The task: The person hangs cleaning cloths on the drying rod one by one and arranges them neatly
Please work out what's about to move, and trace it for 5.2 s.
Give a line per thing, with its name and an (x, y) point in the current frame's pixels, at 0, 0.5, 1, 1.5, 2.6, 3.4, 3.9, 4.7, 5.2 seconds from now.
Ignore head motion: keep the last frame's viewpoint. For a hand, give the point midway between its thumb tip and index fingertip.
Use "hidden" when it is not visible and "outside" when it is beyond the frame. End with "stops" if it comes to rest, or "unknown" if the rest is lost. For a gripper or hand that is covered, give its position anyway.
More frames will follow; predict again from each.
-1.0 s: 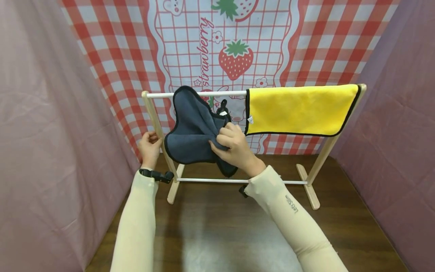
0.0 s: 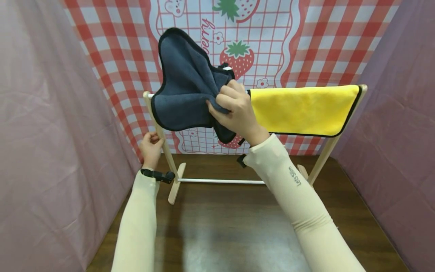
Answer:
dark gray cleaning cloth with black trim: (192, 87) (194, 73) (199, 85) (201, 97) (202, 103) (202, 105) (201, 108) (204, 116) (205, 119)
left hand: (165, 136) (166, 136) (165, 136) (166, 136) (165, 136) (169, 120) (171, 117) (172, 111) (173, 110)
right hand: (220, 106) (220, 90) (220, 93) (216, 96) (215, 92) (213, 97) (213, 98) (214, 99) (221, 95)

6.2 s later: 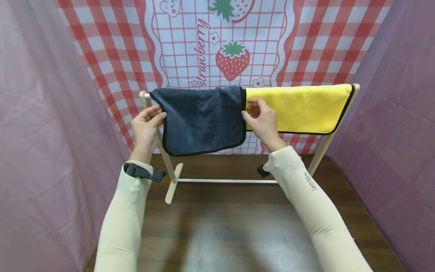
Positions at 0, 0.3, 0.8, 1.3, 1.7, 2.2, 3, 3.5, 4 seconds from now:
dark gray cleaning cloth with black trim: (202, 119) (202, 119) (200, 119) (198, 114) (197, 109) (195, 104) (195, 111) (195, 112) hidden
left hand: (168, 109) (168, 110) (163, 105) (156, 92) (149, 85) (143, 83) (148, 94) (149, 97) unknown
right hand: (249, 106) (246, 113) (244, 109) (246, 93) (250, 85) (252, 82) (247, 92) (248, 98) unknown

